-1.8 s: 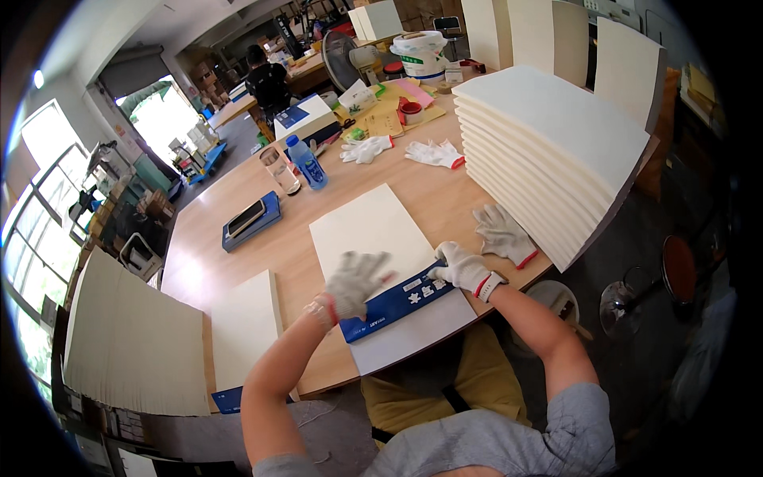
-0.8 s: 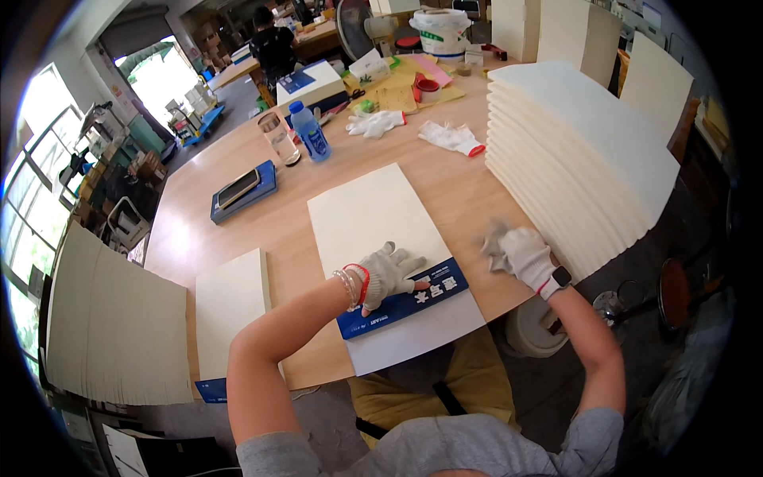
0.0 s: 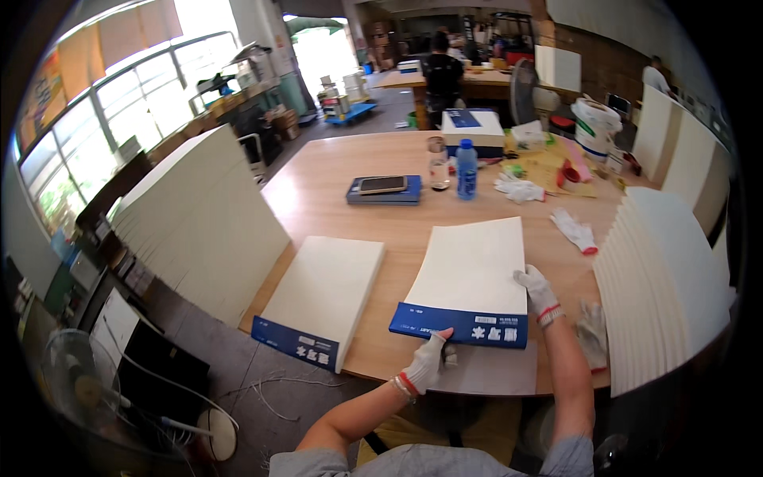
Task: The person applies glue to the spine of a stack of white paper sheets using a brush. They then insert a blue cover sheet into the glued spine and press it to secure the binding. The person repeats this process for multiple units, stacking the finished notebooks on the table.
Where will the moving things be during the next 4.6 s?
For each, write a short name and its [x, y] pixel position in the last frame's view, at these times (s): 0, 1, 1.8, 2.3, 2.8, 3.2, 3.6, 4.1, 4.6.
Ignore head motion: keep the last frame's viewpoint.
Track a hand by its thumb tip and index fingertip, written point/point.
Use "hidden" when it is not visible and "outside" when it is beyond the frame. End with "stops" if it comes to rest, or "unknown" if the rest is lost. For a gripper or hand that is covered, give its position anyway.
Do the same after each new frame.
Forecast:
white notebook with blue binding strip: [470, 280] [322, 297] [329, 288] stops
block of white paper sheets: [683, 248] [683, 248] [683, 248] [686, 247] [509, 289] [482, 293] [485, 295] [484, 295] [490, 295]
left hand: [445, 331]/[443, 341] [280, 340]/[262, 337] [676, 293]/[674, 315] [676, 251]/[678, 257] [461, 294]/[469, 282] [435, 299]/[432, 298] [418, 362]/[413, 335] [416, 371]/[415, 339] [431, 380]/[438, 335]
right hand: [513, 271]/[508, 271] [363, 297]/[381, 295] [568, 324]/[566, 323] [580, 325]/[578, 329] [577, 313]/[565, 311] [528, 315]/[527, 312] [528, 319]/[529, 315] [526, 319]/[529, 316] [528, 326]/[532, 326]

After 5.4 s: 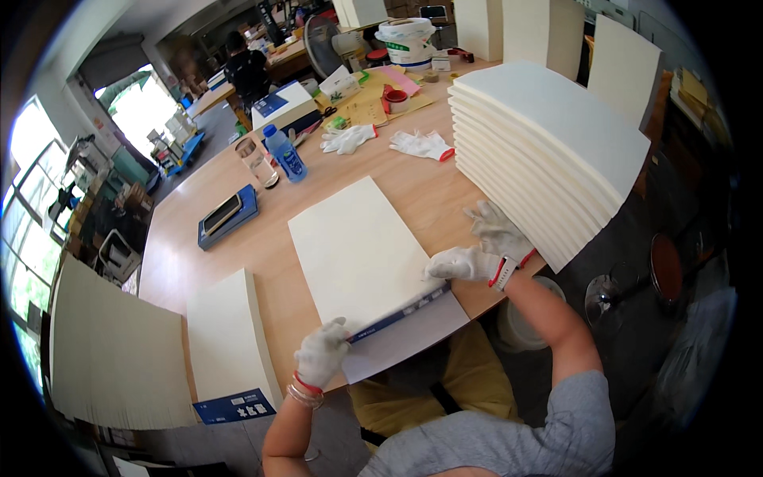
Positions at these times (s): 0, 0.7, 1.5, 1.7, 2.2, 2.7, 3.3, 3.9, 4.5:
block of white paper sheets: [364, 256] [364, 256] [364, 256] [364, 256] [358, 250] [231, 316] [233, 348] [224, 346] [224, 346]
blue cover strip with white back: [399, 312] [386, 305] [382, 310] [388, 304] [379, 293] [249, 391] [238, 401] [232, 406] [232, 406]
loose gray work glove with red cuff: [501, 233] [502, 231] [434, 291] [496, 227] [499, 238] stops
left hand: [353, 344]/[349, 324] [352, 323]/[400, 292] [358, 324]/[408, 295] [359, 321]/[391, 293] [369, 304]/[376, 325] [245, 395]/[224, 393] [226, 407]/[212, 415] [367, 382]/[340, 362] [539, 150]/[561, 173]
right hand: [427, 278]/[429, 280] [455, 243]/[455, 226] [441, 298]/[422, 278] [457, 244]/[451, 225] [400, 212]/[399, 224] [287, 293]/[288, 277] [256, 329]/[269, 308] [459, 293]/[459, 282] [474, 270]/[468, 268]

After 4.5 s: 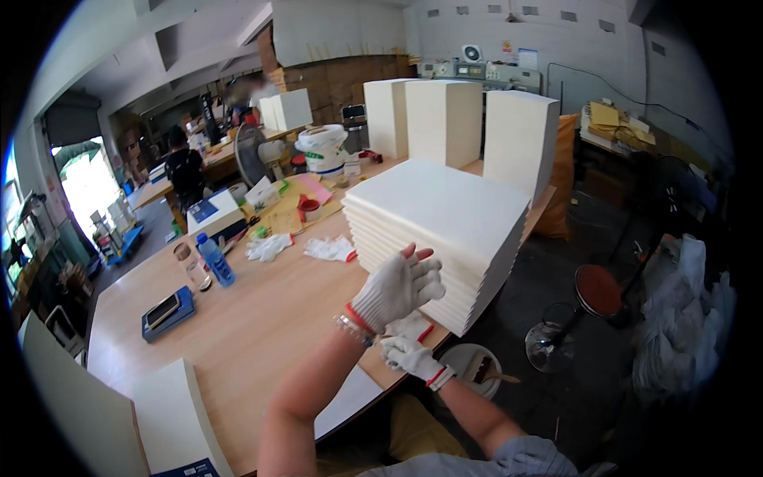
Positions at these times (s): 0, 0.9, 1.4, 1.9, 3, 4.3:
block of white paper sheets: [441, 205] [440, 194] [331, 287] [290, 350] [286, 352] [282, 345]
blue cover strip with white back: [343, 399] [343, 399] [343, 399] [343, 399] [343, 399] [312, 387]
left hand: [407, 242]/[434, 255] [430, 199]/[441, 207] [273, 321]/[282, 308] [254, 381]/[254, 381] [286, 442]/[266, 424] [279, 421]/[274, 406]
right hand: [386, 350]/[381, 349] [382, 355]/[376, 351] [392, 290]/[379, 286] [333, 339]/[336, 342] [331, 344]/[341, 343] [340, 367]/[344, 366]

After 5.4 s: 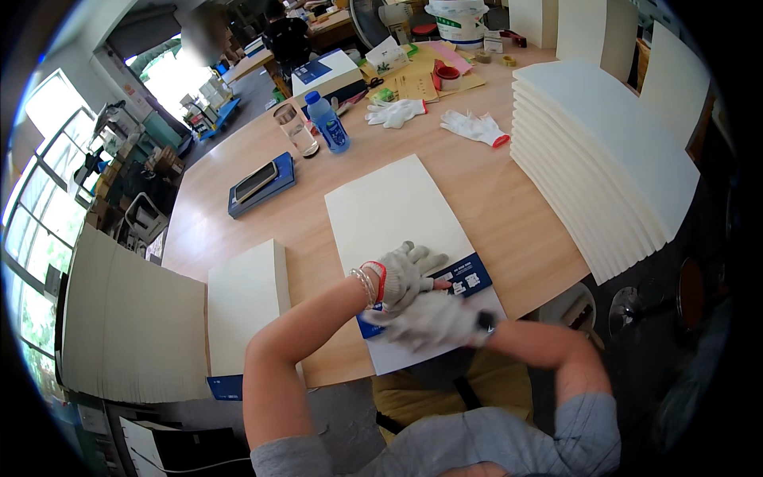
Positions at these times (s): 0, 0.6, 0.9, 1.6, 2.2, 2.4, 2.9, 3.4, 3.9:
block of white paper sheets: [399, 233] [399, 233] [399, 239] [275, 278] [251, 327] [245, 320] stops
block of white paper sheets: [616, 124] [616, 124] [616, 124] [616, 124] [616, 124] [616, 124] [616, 124] [625, 121] [573, 150]
blue cover strip with white back: [429, 292] [428, 297] [420, 293] [278, 372] [249, 390] stops
loose gray work glove with red cuff: [399, 324] [537, 217] [544, 232] stops
left hand: [387, 305]/[445, 284] [393, 306]/[440, 287] [406, 320]/[419, 326] [276, 370]/[259, 361] [240, 387]/[225, 394] [232, 385]/[205, 395] [619, 171]/[629, 193] [625, 135]/[634, 160] [503, 171]/[509, 164]
right hand: [409, 334]/[390, 327] [508, 244]/[512, 229] [460, 222]/[457, 235] [339, 257]/[340, 242] [279, 308]/[294, 291] [348, 280]/[351, 274] [517, 234]/[515, 233] [515, 241]/[516, 244] [564, 230]/[544, 220]

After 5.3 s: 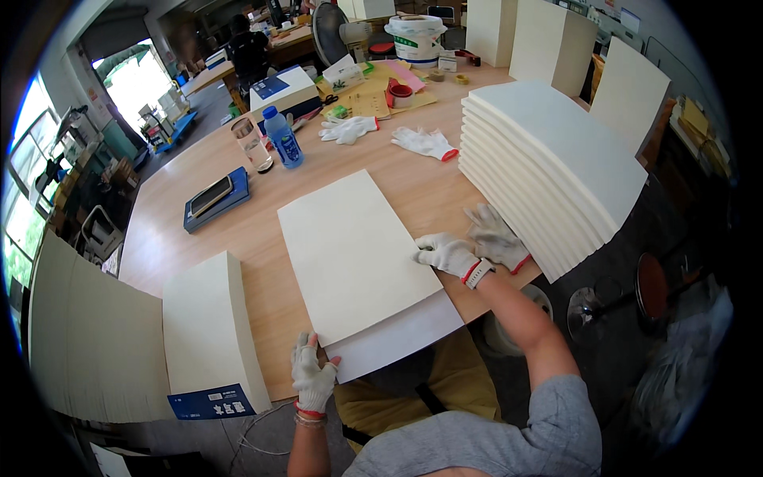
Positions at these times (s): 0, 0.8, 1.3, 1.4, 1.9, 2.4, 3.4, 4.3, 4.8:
block of white paper sheets: [355, 254] [356, 251] [356, 251] [356, 251] [356, 251] [356, 251] [357, 244] [227, 289] [209, 343]
blue cover strip with white back: [395, 336] [398, 332] [399, 331] [401, 328] [368, 305] [380, 302] [388, 296] [241, 374] [213, 405]
loose gray work glove with red cuff: [497, 238] [497, 238] [497, 238] [497, 238] [497, 238] [478, 244] [489, 233] stops
left hand: [335, 361]/[313, 337] [365, 368]/[350, 318] [360, 368]/[362, 320] [353, 358]/[354, 322] [331, 323]/[319, 310] [341, 311]/[405, 285] [358, 313]/[372, 293] [236, 381]/[212, 373] [201, 405]/[186, 414]
right hand: [412, 258]/[416, 254] [412, 286]/[414, 280] [416, 279]/[415, 276] [420, 278]/[418, 277] [407, 286]/[418, 272] [476, 253]/[469, 239] [426, 250]/[428, 247] [289, 270]/[289, 261] [227, 329]/[242, 306]

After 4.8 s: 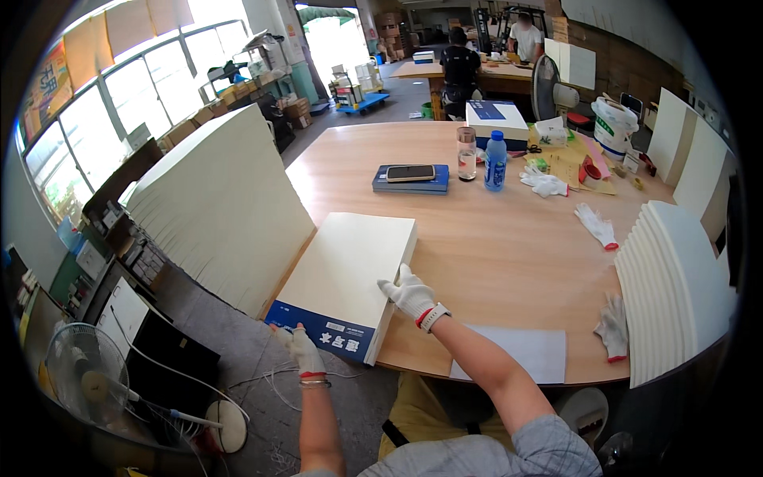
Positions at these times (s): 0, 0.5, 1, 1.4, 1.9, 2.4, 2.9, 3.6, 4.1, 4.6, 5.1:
block of white paper sheets: [348, 284] [355, 270] stops
block of white paper sheets: [690, 262] [690, 262] [690, 262] [690, 262] [696, 269] [622, 280] [509, 285] stops
blue cover strip with white back: [320, 332] [339, 326] stops
left hand: [295, 326]/[270, 323] [367, 316]/[352, 294] [687, 293]/[687, 326] [686, 297]/[695, 333] [701, 270]/[701, 291] [584, 266]/[588, 259] [467, 291]/[465, 287] [446, 359]/[445, 329] [445, 357]/[446, 332] [497, 393]/[499, 377] [449, 361]/[444, 328]
right hand: [381, 282]/[401, 273] [521, 301]/[518, 296] [595, 315]/[596, 306] [598, 311]/[601, 302] [570, 323]/[578, 312] [646, 314]/[630, 307] [552, 300]/[551, 302] [553, 303]/[554, 305] [551, 310]/[554, 311] stops

